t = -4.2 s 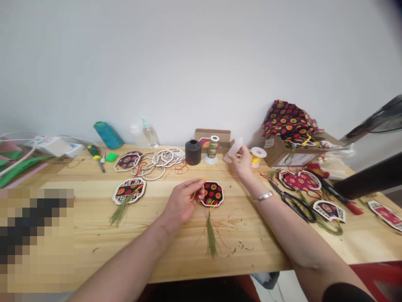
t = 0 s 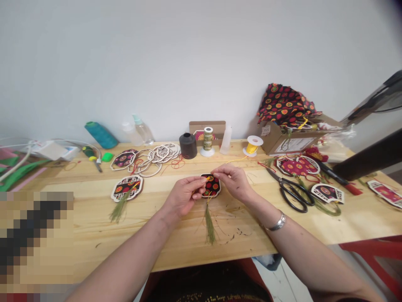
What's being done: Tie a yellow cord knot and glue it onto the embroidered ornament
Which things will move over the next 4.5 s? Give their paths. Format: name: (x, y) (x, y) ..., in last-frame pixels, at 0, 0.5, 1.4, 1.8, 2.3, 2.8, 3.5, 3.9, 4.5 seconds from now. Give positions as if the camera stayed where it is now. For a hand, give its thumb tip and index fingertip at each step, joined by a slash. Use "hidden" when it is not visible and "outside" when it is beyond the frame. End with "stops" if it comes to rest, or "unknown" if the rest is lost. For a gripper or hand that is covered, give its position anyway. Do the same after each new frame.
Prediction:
right hand: (215, 173)/(211, 175) (211, 180)/(209, 180) (214, 175)/(214, 181) (214, 176)/(214, 181) (213, 177)/(213, 182) (212, 178)/(214, 184) (213, 176)/(210, 176) (210, 182)/(208, 179) (212, 177)/(211, 182)

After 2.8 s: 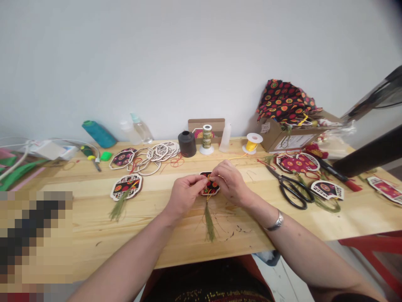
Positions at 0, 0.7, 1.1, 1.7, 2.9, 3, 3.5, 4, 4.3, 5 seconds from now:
right hand: (211, 176)/(213, 182) (212, 174)/(209, 174) (210, 180)/(207, 177) (211, 175)/(211, 180) (210, 179)/(208, 176) (210, 178)/(208, 176) (211, 175)/(211, 179) stops

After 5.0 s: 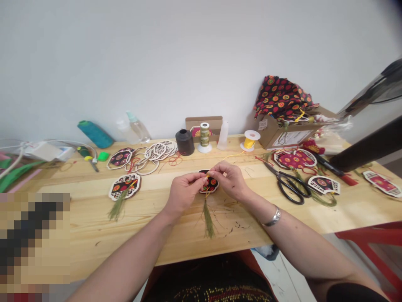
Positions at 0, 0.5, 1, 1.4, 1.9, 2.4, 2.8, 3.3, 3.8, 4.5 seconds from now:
knotted yellow cord loop: (207, 176) (206, 175) (207, 174) (200, 172) (206, 176) stops
left hand: (208, 179)/(209, 176) (206, 177)/(207, 177) (204, 177)/(205, 177) (199, 174)/(199, 174) (205, 178)/(206, 177) (205, 177)/(206, 177) (206, 176)/(208, 178) (209, 178)/(209, 178) (207, 179)/(208, 176) (208, 178)/(208, 179)
right hand: (209, 172)/(212, 177) (209, 175)/(206, 171) (217, 162)/(214, 166) (222, 157)/(218, 161) (207, 177)/(204, 170) (209, 173)/(207, 174) (210, 172)/(209, 176) (210, 173)/(209, 178) stops

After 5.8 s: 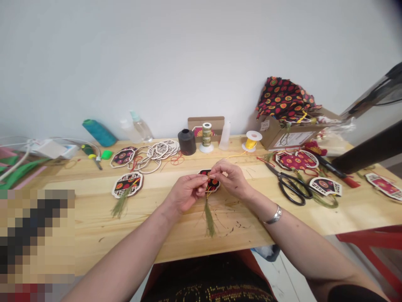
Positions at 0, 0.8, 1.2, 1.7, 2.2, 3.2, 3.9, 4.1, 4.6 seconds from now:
knotted yellow cord loop: (209, 176) (209, 174) (210, 174) (207, 164) (211, 167) (211, 166) (202, 163) (198, 163) (198, 163)
left hand: (210, 179)/(209, 182) (210, 177)/(210, 177) (209, 176)/(208, 175) (207, 166)/(210, 165) (209, 169)/(213, 174) (205, 165)/(212, 168) (197, 160)/(201, 158) (190, 163)/(192, 167) (196, 165)/(186, 181)
right hand: (211, 174)/(211, 177) (213, 172)/(217, 179) (221, 161)/(220, 169) (220, 167)/(214, 165) (218, 169)/(214, 170) (218, 169)/(214, 170) (219, 170)/(217, 173) (220, 167)/(220, 174) (226, 156)/(234, 170)

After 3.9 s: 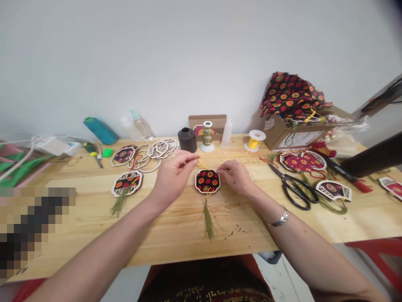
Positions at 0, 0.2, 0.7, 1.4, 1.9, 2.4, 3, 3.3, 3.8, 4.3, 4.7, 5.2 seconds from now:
green tassel with yellow cord: (208, 219) (208, 219) (208, 219) (207, 216) (206, 205) (202, 201) (204, 202) (206, 201) (209, 191) (207, 193) (205, 188) (206, 192)
left hand: (196, 160)/(200, 158) (189, 163)/(191, 167) (194, 165)/(185, 182) (192, 166)/(195, 181) (201, 170)/(204, 182) (210, 186)/(212, 190) (212, 184)/(213, 191) (211, 183)/(213, 190) (211, 184)/(215, 188) (210, 182)/(211, 186) (209, 180)/(210, 183) (211, 183)/(213, 188)
right hand: (219, 170)/(217, 174) (220, 168)/(221, 175) (226, 157)/(234, 171) (211, 194)/(208, 193) (212, 185)/(211, 188) (215, 173)/(213, 178) (212, 182)/(208, 178) (212, 177)/(212, 180) (213, 174)/(215, 177) (215, 168)/(214, 177) (210, 179)/(208, 180) (210, 178)/(211, 182)

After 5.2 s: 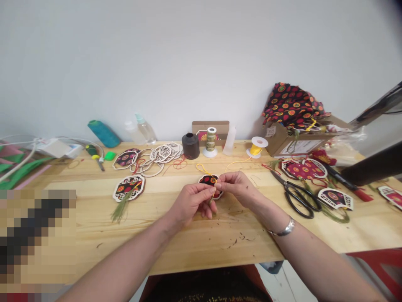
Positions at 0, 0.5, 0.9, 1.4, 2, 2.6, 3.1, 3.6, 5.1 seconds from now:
green tassel with yellow cord: (212, 199) (209, 195) (211, 197) (210, 195) (215, 205) (224, 232) (216, 191) (222, 214) (207, 212)
left hand: (217, 189)/(217, 195) (214, 186)/(216, 190) (212, 184)/(216, 190) (214, 185)/(214, 187) (219, 198)/(223, 204) (177, 164)/(186, 179) (191, 168)/(195, 172) (203, 175)/(210, 176) (210, 215)/(203, 216)
right hand: (216, 185)/(216, 189) (218, 177)/(215, 183) (216, 182)/(217, 185) (218, 179)/(215, 184) (216, 183)/(218, 184) (215, 225)/(213, 221) (221, 175)/(217, 174) (232, 197)/(227, 198) (229, 173)/(221, 164)

